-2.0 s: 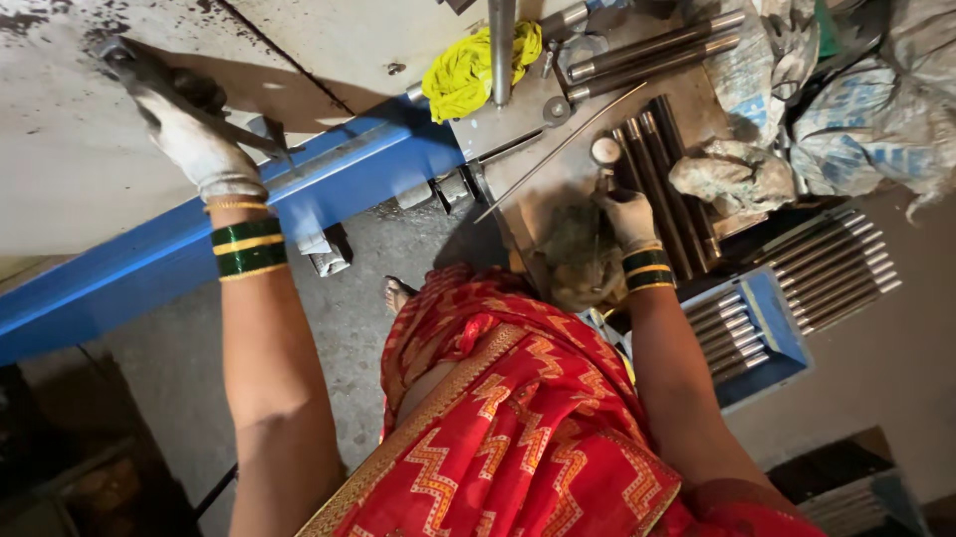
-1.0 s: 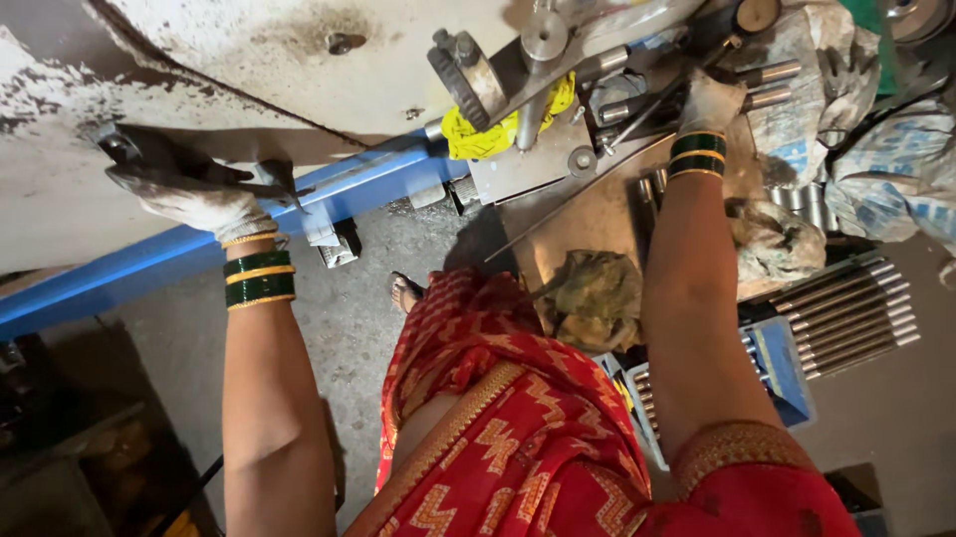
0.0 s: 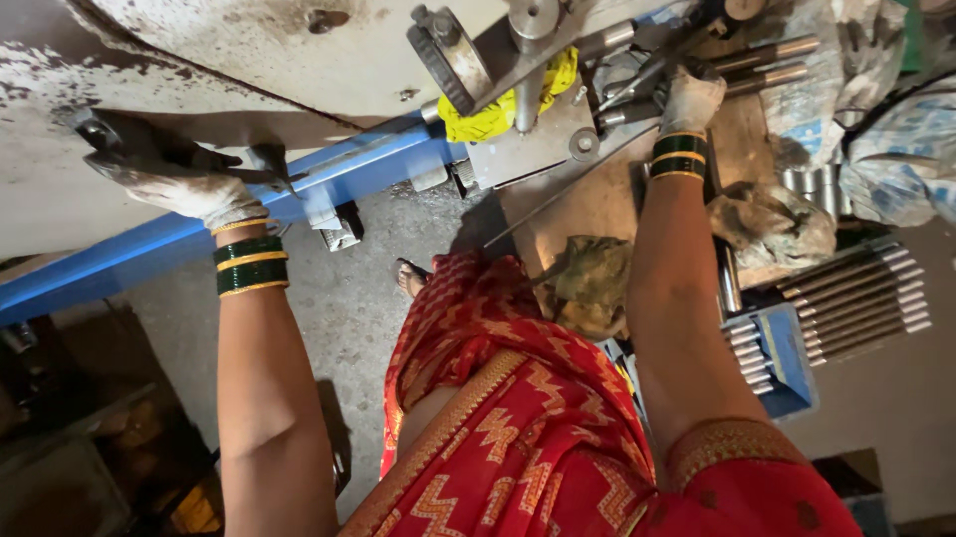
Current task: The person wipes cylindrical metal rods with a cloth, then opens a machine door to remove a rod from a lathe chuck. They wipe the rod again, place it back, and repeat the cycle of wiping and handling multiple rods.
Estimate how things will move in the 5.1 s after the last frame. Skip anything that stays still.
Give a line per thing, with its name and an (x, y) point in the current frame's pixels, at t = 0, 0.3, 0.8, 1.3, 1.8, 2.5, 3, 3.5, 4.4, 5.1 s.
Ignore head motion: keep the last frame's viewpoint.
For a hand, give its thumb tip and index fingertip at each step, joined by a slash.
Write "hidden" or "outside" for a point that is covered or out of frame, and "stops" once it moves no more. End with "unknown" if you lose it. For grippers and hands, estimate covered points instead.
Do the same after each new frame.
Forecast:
white sliding machine door with window grid: (112, 142) (139, 148) (133, 156) (46, 172) outside outside outside outside outside outside
left hand: (134, 133)/(49, 135) (110, 143)/(51, 123) (107, 110)/(114, 89) (198, 94)/(136, 74) (317, 167)/(298, 143) (511, 220)/(523, 207) (221, 178)/(206, 161) (240, 113)/(162, 52) (260, 75)/(240, 47) (247, 60)/(262, 59)
right hand: (688, 19)/(688, 19) (708, 122)/(726, 102) (649, 247)/(678, 222) (641, 244)/(666, 227) (654, 285)/(675, 271) (657, 287)/(684, 282) (547, 269)/(551, 238) (337, 130)/(319, 112) outside outside

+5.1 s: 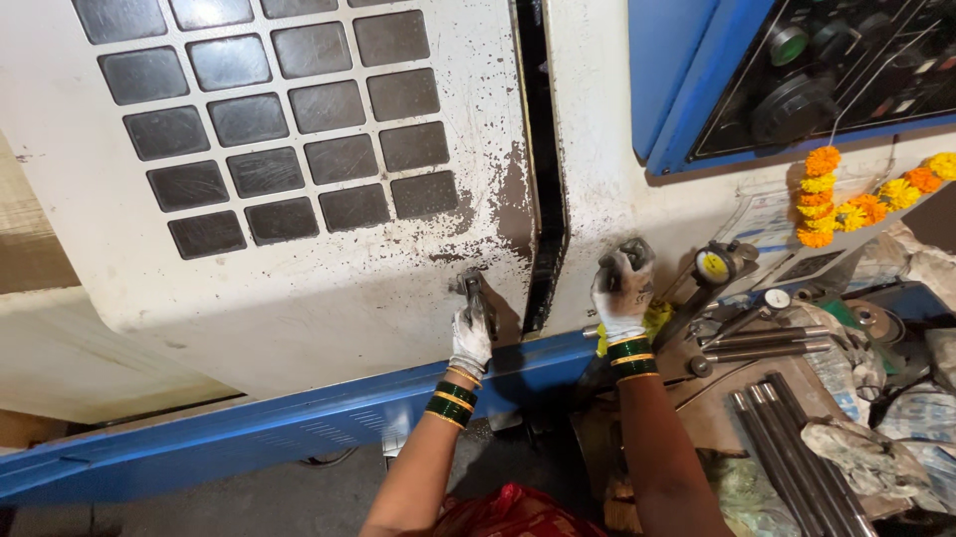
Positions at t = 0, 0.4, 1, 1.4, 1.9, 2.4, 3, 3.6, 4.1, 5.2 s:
white sliding machine door with window grid: (291, 194) (293, 189) (249, 217) (174, 249) (98, 265) (44, 224) (30, 216) (26, 229) (47, 232) (110, 288)
hollow steel rod with machined ends: hidden hidden hidden hidden (387, 180) (387, 180) (392, 194) (410, 191) (472, 188) (432, 305)
left hand: (483, 293)/(482, 296) (479, 292)/(482, 294) (433, 305)/(438, 308) (360, 325)/(366, 324) (301, 363)/(276, 345) (271, 364)/(228, 362) (257, 401)/(200, 430) (223, 419)/(175, 449) (215, 434)/(161, 440) (239, 379)/(220, 367)
right hand: (606, 263)/(607, 260) (606, 261)/(612, 251) (626, 268)/(629, 257) (631, 267)/(633, 255) (644, 275)/(647, 263) (492, 263)/(498, 244) (399, 196)/(407, 203) (419, 204)/(418, 194) (503, 189)/(499, 190) (436, 318)/(445, 294)

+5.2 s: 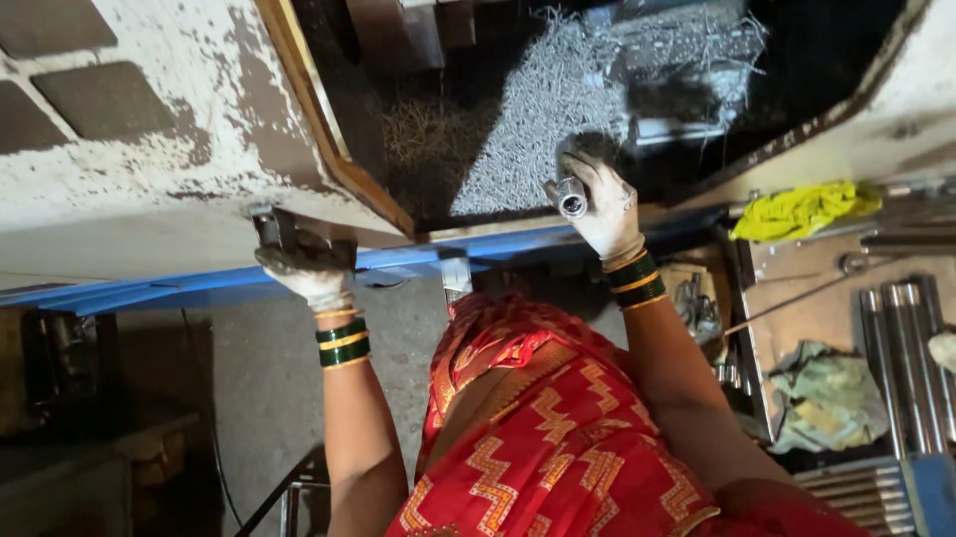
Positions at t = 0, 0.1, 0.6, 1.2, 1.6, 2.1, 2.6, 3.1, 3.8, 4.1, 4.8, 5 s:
white sliding machine door with window grid: (134, 142) (143, 140) (134, 117) (491, 262) stops
hollow steel rod with machined ends: (574, 191) (571, 211) (572, 232) (625, 265) (667, 307) (666, 323) (668, 338) (730, 328) (948, 422) outside (845, 348) (814, 333)
left hand: (310, 240)/(284, 221) (257, 242)/(295, 219) (248, 230)/(283, 219) (573, 288)/(550, 244) (671, 296)/(656, 285) (615, 296)/(620, 276) (622, 315)/(620, 281) (656, 329)/(668, 304) (652, 304)/(699, 295) (721, 341)/(740, 315) (767, 348)/(767, 325) (759, 349)/(757, 329)
right hand: (548, 189)/(566, 159) (550, 206)/(564, 174) (563, 237)/(567, 197) (607, 269)/(626, 242) (649, 302)/(664, 279) (632, 316)/(643, 288) (624, 305)/(629, 269) (665, 315)/(679, 289) (887, 402)/(917, 399) outside (805, 322)/(825, 319) (773, 312)/(790, 311)

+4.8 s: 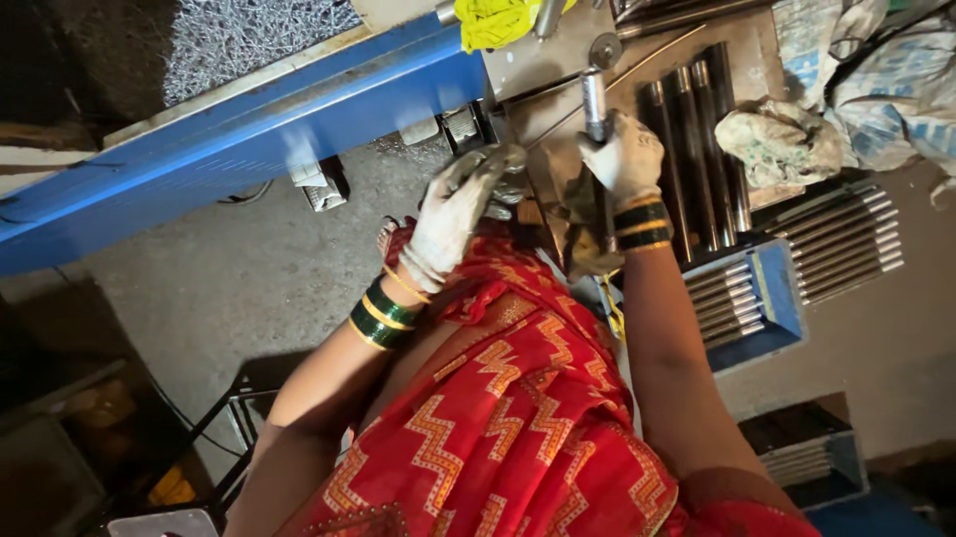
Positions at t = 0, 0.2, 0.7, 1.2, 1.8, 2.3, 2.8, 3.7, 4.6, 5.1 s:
hollow steel rod with machined ends: (600, 157) (583, 146) (570, 154) (572, 161) (563, 165) (587, 160) (592, 156) (602, 137) stops
hollow steel rod with dark body: (672, 172) (672, 172) (672, 172) (669, 161) (666, 164) (665, 161) (671, 158) (476, 180) (120, 141) outside
left hand: (483, 180)/(496, 151) (508, 181)/(517, 157) (527, 159)/(543, 144) (555, 167)/(565, 158) (571, 178)/(579, 166) (603, 183)/(609, 157) (607, 174)/(623, 164) (496, 191)/(478, 159) (16, 167)/outside outside
right hand: (580, 134)/(603, 126) (560, 130)/(581, 125) (569, 156)/(608, 119) (664, 177)/(688, 158) (655, 174)/(679, 159) (648, 170)/(679, 155) (657, 161)/(689, 144) (496, 211)/(498, 177) (202, 84)/(189, 96) outside

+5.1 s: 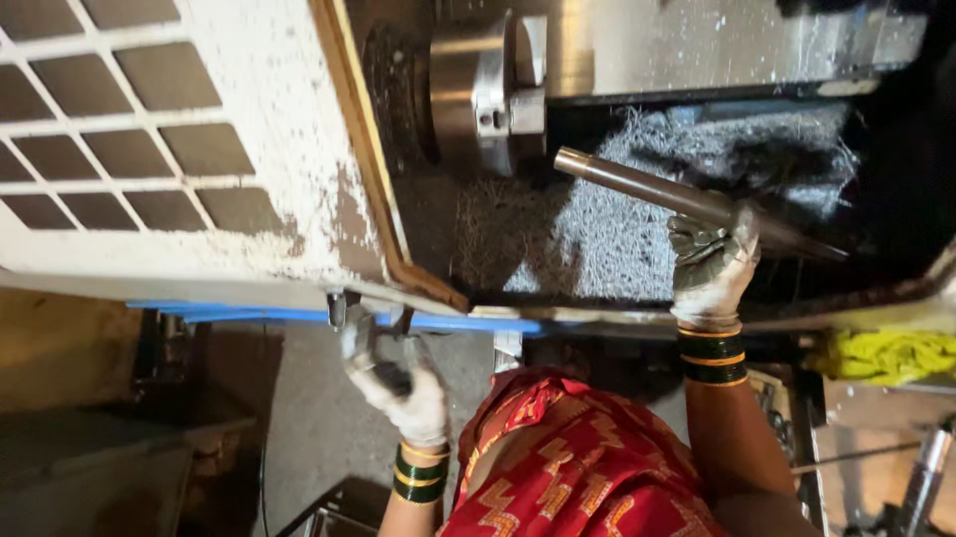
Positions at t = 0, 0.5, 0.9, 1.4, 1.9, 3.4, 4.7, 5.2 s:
white sliding machine door with window grid: (179, 157) (147, 112) (142, 138) (149, 158) (149, 172) (159, 244) (162, 174) (278, 164)
hollow steel rod with dark body: (699, 204) (672, 132) (642, 110) (582, 108) (584, 104) (558, 104) (559, 85) hidden
left hand: (410, 341)/(358, 323) (322, 319)/(298, 321) (335, 310)/(308, 333) (347, 313)/(304, 345) (337, 329)/(302, 345) (361, 339)/(311, 367) (340, 295)/(346, 285) (472, 293)/(476, 285)
right hand: (751, 210)/(714, 201) (708, 127)/(687, 131) (676, 93)/(655, 98) (585, 137)/(579, 120) (604, 141)/(666, 99) (581, 93)/(585, 94) (538, 312)/(533, 303) (884, 362)/outside

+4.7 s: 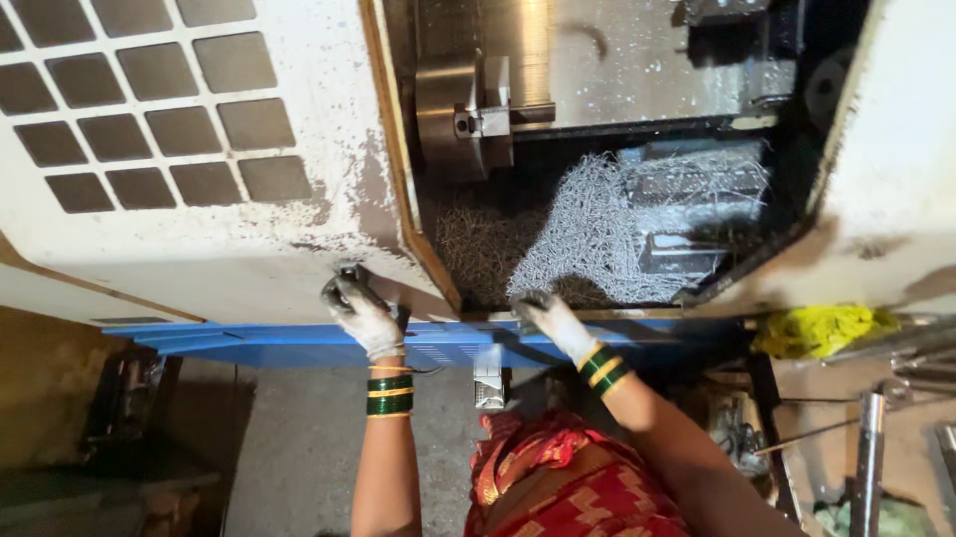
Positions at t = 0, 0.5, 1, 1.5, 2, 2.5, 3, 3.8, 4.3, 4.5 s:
white sliding machine door with window grid: (202, 164) (304, 153) (450, 122) (498, 124) (495, 131) (500, 123) (628, 282) stops
hollow steel rod with machined ends: (868, 470) (868, 470) (868, 470) (868, 470) (868, 470) (868, 470) (868, 470) (876, 475) outside outside
left hand: (342, 282)/(346, 278) (460, 278)/(463, 275) (596, 276)/(608, 289) (645, 291)/(655, 254) (643, 290)/(651, 253) (642, 295)/(651, 260) (671, 349)/(653, 337) (862, 493)/(862, 488) (920, 523)/(938, 521) (894, 510)/(929, 508)
right hand: (518, 307)/(513, 302) (758, 230)/(821, 195) outside outside outside outside outside (852, 460)/(861, 464) outside outside

